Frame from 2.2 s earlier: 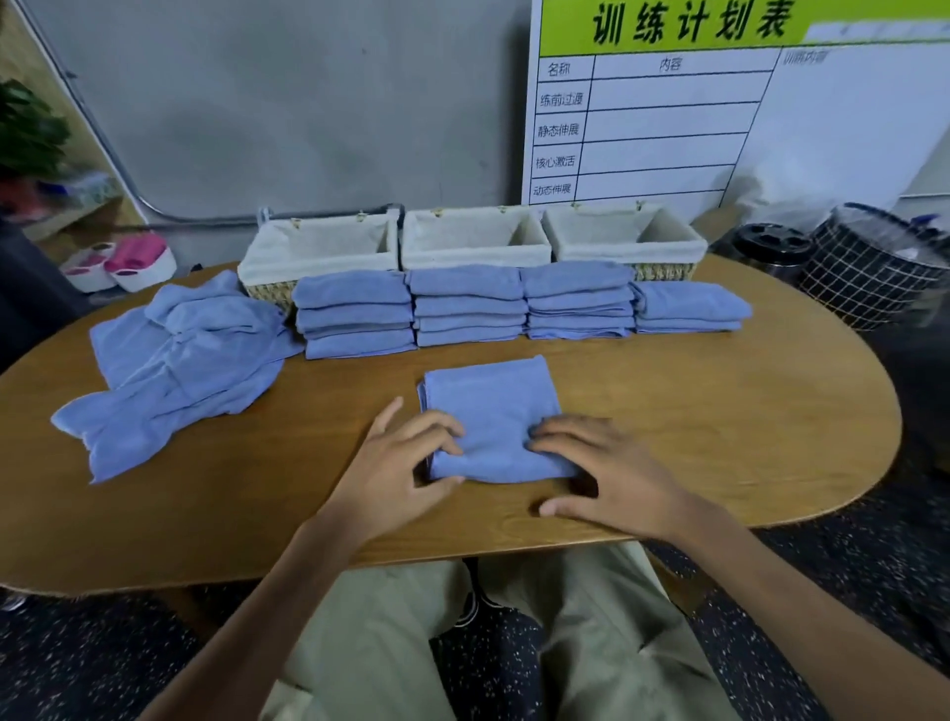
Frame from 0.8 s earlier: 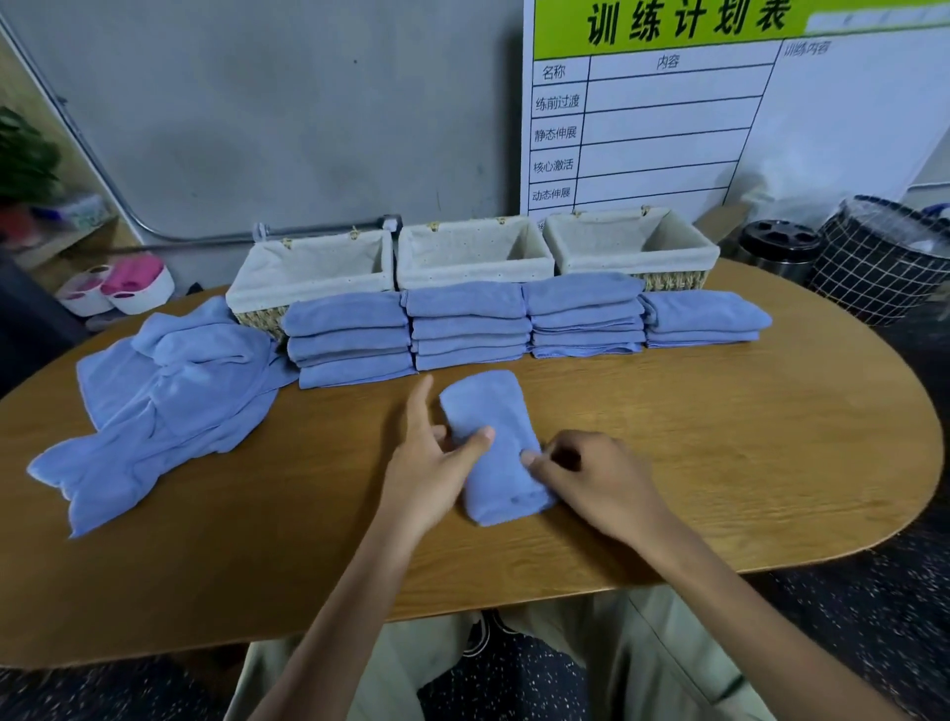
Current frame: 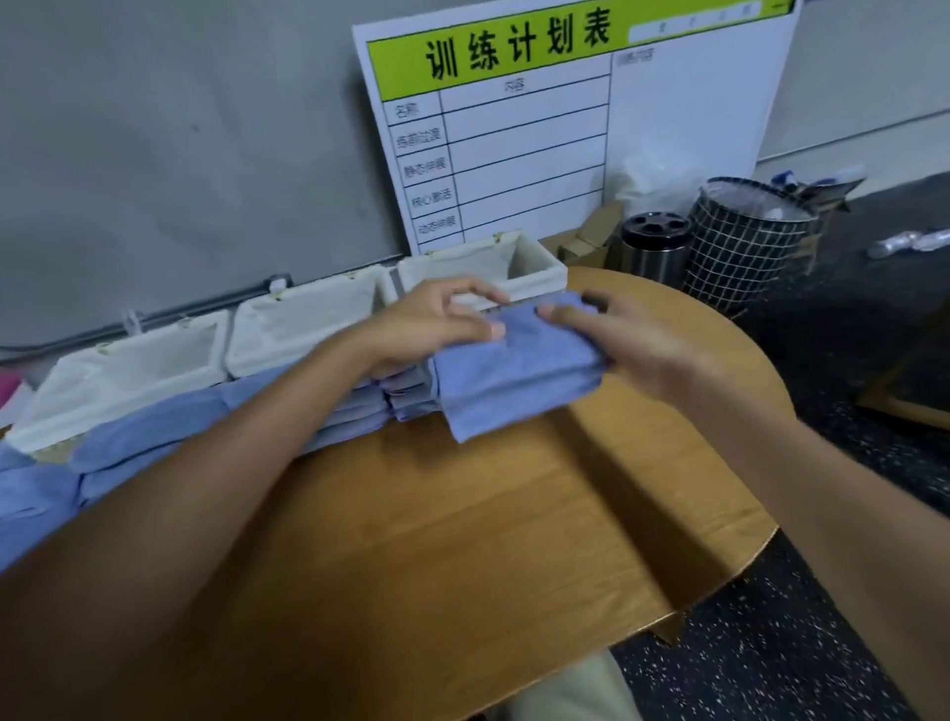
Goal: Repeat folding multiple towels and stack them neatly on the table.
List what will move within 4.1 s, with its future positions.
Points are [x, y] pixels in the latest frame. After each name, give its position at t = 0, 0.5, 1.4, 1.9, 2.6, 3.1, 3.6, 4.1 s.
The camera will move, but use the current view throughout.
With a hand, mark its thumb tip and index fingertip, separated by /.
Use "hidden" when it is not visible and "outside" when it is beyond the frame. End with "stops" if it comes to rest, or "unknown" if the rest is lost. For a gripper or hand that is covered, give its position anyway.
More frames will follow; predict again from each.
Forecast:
blue towel: [517, 364] [547, 317] [546, 309] stops
left hand: [501, 338]/[506, 310] [536, 302]/[543, 300] [299, 487]/[310, 479] [227, 596]/[247, 566] [109, 558]/[129, 541] outside outside outside
right hand: [530, 308]/[538, 311] [558, 286]/[581, 295] [452, 449]/[462, 447] [370, 532]/[377, 503] [375, 529]/[381, 503] [375, 525]/[381, 500] outside outside

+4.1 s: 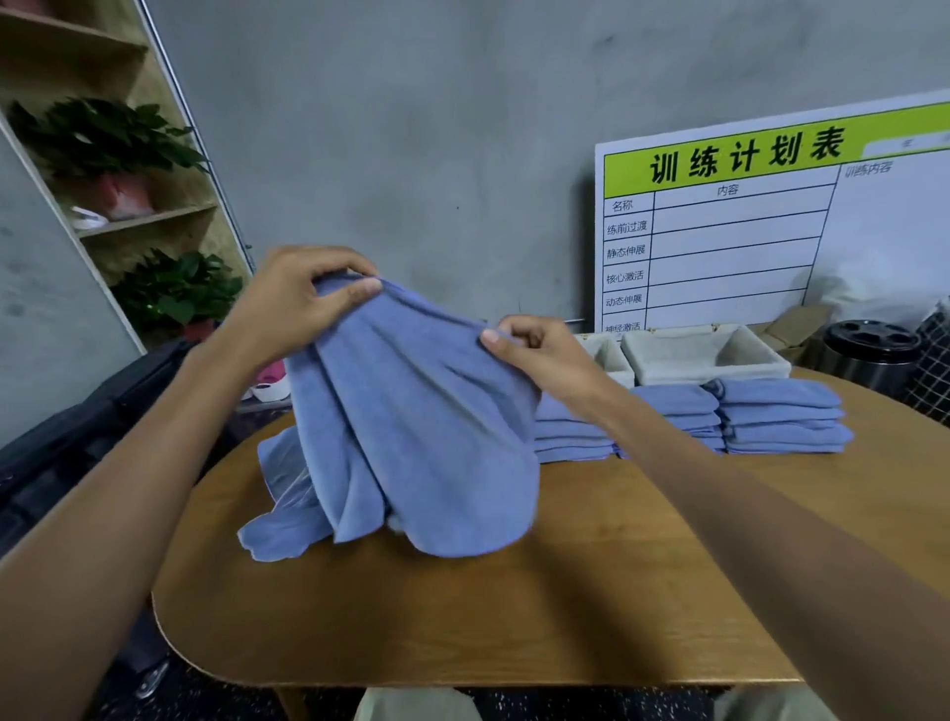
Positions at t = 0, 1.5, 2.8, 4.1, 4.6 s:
blue towel: [423, 424] [578, 577] [569, 579] [566, 550] [565, 538]
left hand: [375, 279]/[372, 281] [483, 507]/[487, 495] [476, 495]/[468, 485] [491, 502]/[487, 490] [480, 521]/[474, 518]
right hand: [482, 335]/[498, 358] [658, 471]/[672, 467] [665, 482]/[666, 475] [648, 493]/[649, 484] [660, 511]/[662, 504]

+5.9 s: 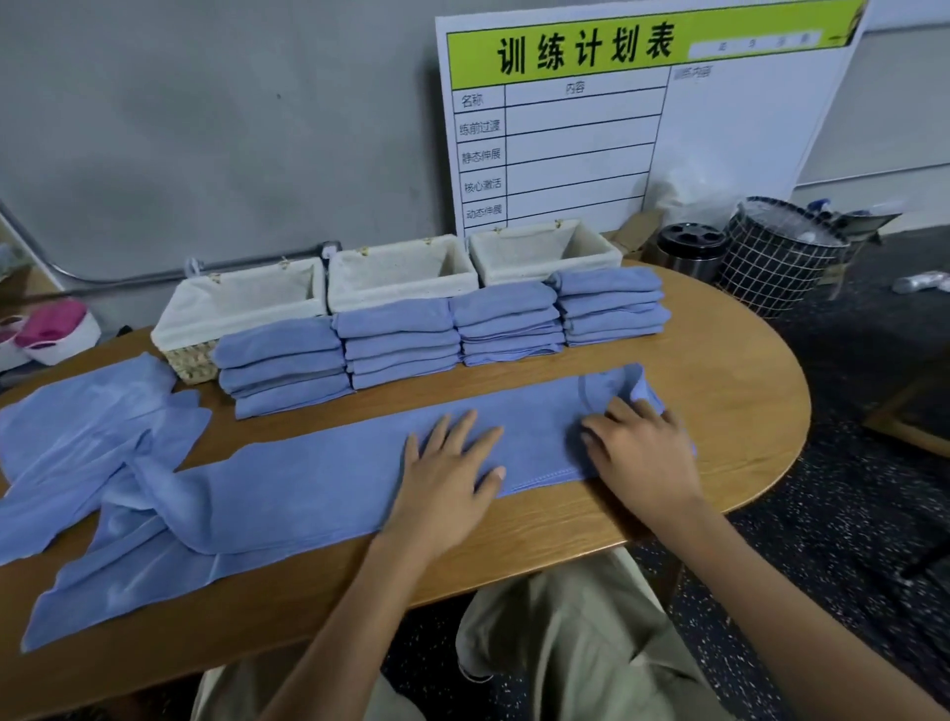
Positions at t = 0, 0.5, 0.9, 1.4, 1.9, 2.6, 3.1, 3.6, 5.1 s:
blue towel: [371, 476] [396, 465] [431, 456] [438, 449] [423, 453] [401, 452] [382, 460] [371, 463] [409, 461]
left hand: [497, 462]/[497, 422] [548, 452]/[537, 406] [364, 484]/[340, 438] [352, 467]/[343, 431] [124, 479]/[123, 454] [128, 472]/[130, 461] [107, 488]/[135, 475] [130, 477]/[135, 481] [337, 495]/[327, 432]
right hand: [598, 435]/[604, 443] [574, 422]/[570, 407] [594, 424]/[589, 386] [490, 441]/[478, 403] [223, 494]/[244, 477] [210, 453]/[232, 475] [130, 562]/[149, 521] [118, 547]/[158, 561] [441, 465]/[439, 417]

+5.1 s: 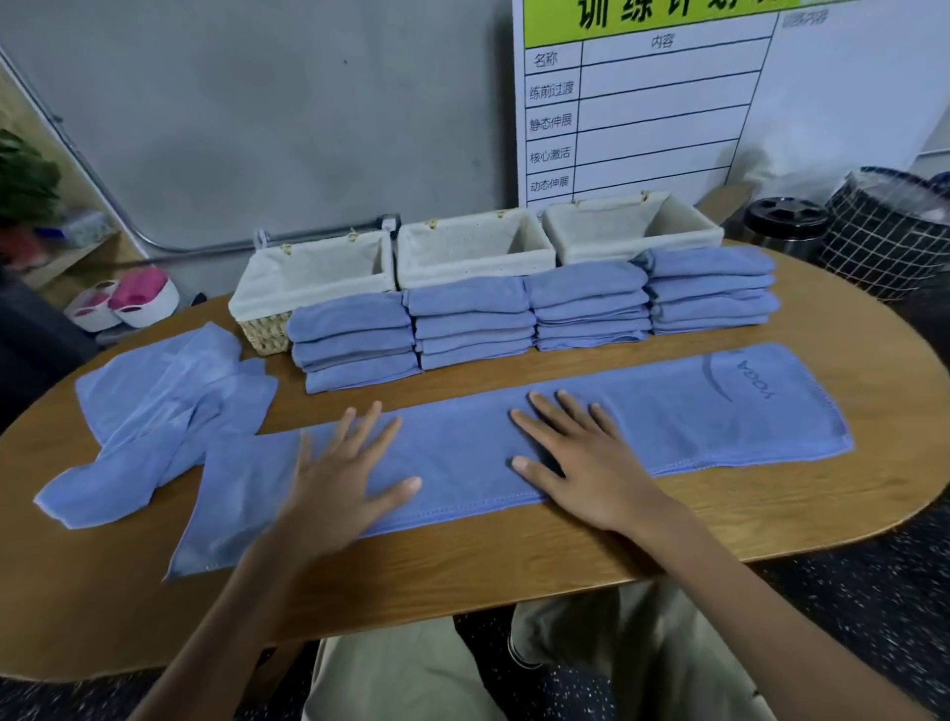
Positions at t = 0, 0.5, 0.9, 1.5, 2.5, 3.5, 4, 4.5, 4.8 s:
blue towel: [482, 449] [500, 445] [472, 451] [528, 432] [509, 436] [371, 461] [435, 453] [512, 440] [490, 444]
left hand: [410, 480]/[397, 412] [449, 482]/[427, 411] [592, 426]/[572, 389] [780, 372]/[779, 370] [592, 274]/[609, 300] [247, 432]/[250, 429] [445, 464]/[418, 400] [490, 457]/[458, 392] [609, 454]/[620, 428]
right hand: [520, 458]/[514, 404] [589, 444]/[574, 394] [684, 421]/[664, 380] [794, 410]/[808, 374] [638, 352]/[643, 371] [226, 467]/[225, 494] [469, 424]/[468, 382] [584, 408]/[591, 363] [612, 379]/[623, 385]

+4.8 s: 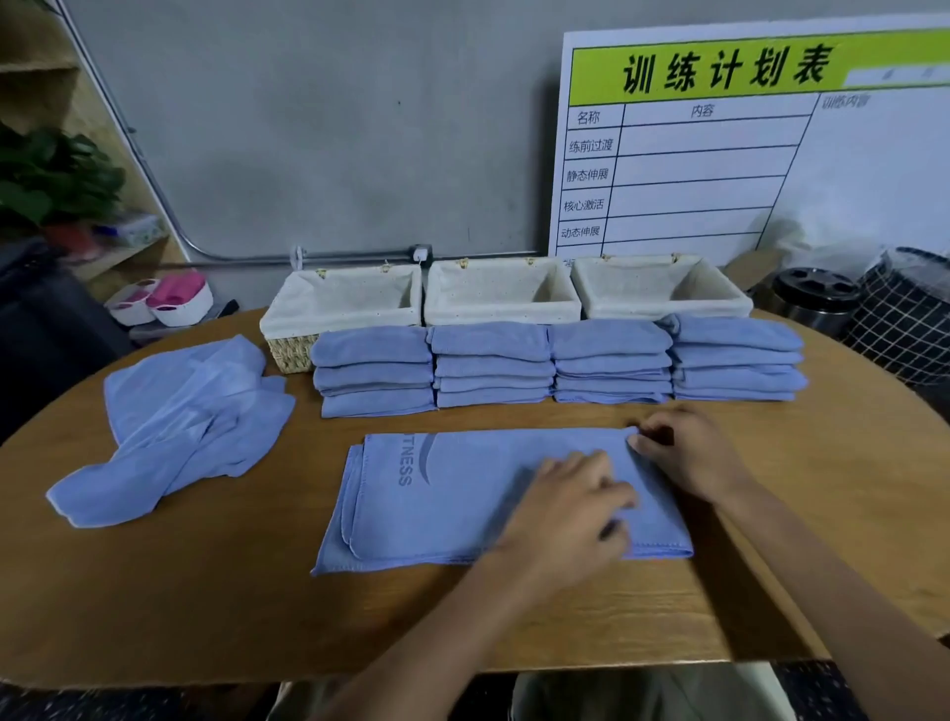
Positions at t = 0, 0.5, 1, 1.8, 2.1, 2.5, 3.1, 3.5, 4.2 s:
blue towel: [497, 494] [497, 494] [448, 490] [437, 487] [455, 492] [449, 499] [462, 491] [439, 502] [353, 483]
left hand: [619, 522]/[633, 496] [703, 503]/[666, 512] [439, 489]/[429, 476] [460, 575]/[458, 542] [430, 548]/[430, 534] [415, 445]/[415, 438] [456, 495]/[462, 486] [433, 494]/[441, 473] [319, 463]/[348, 456]
right hand: [628, 442]/[639, 450] [636, 425]/[622, 401] [447, 394]/[396, 374] [477, 486]/[478, 472] [484, 574]/[480, 506] [497, 482]/[512, 462] [500, 471]/[507, 469] [474, 479]/[478, 482] [385, 503]/[368, 455]

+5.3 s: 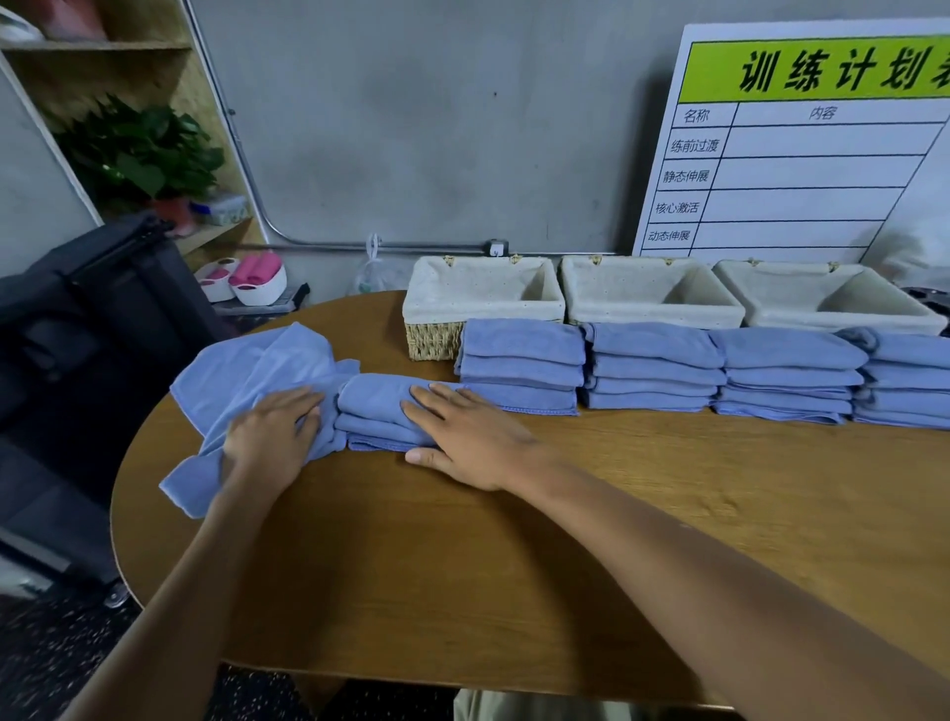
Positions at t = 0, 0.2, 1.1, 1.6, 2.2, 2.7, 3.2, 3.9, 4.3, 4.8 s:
blue towel: [389, 410] [378, 412] [390, 381] [389, 380] [400, 382] stops
blue towel: [249, 394] [250, 393] [244, 400] [236, 449] [549, 548] [599, 549] [628, 525] [691, 507] [814, 415] [779, 412]
left hand: [309, 413]/[314, 401] [309, 414]/[315, 403] [301, 409]/[301, 399] [319, 446]/[317, 440] [615, 475]/[624, 476] [606, 435]/[603, 424] [585, 426]/[581, 428] [636, 374]/[591, 386] [661, 212]/[587, 223] [546, 242]/[499, 266]
right hand: [409, 450]/[406, 396] [397, 458]/[396, 402] [387, 421]/[411, 369] [396, 416]/[408, 362] [606, 453]/[644, 469] [637, 465]/[636, 455] [847, 443]/[842, 446] [745, 388]/[798, 391] [914, 253]/outside [924, 274]/[933, 287]

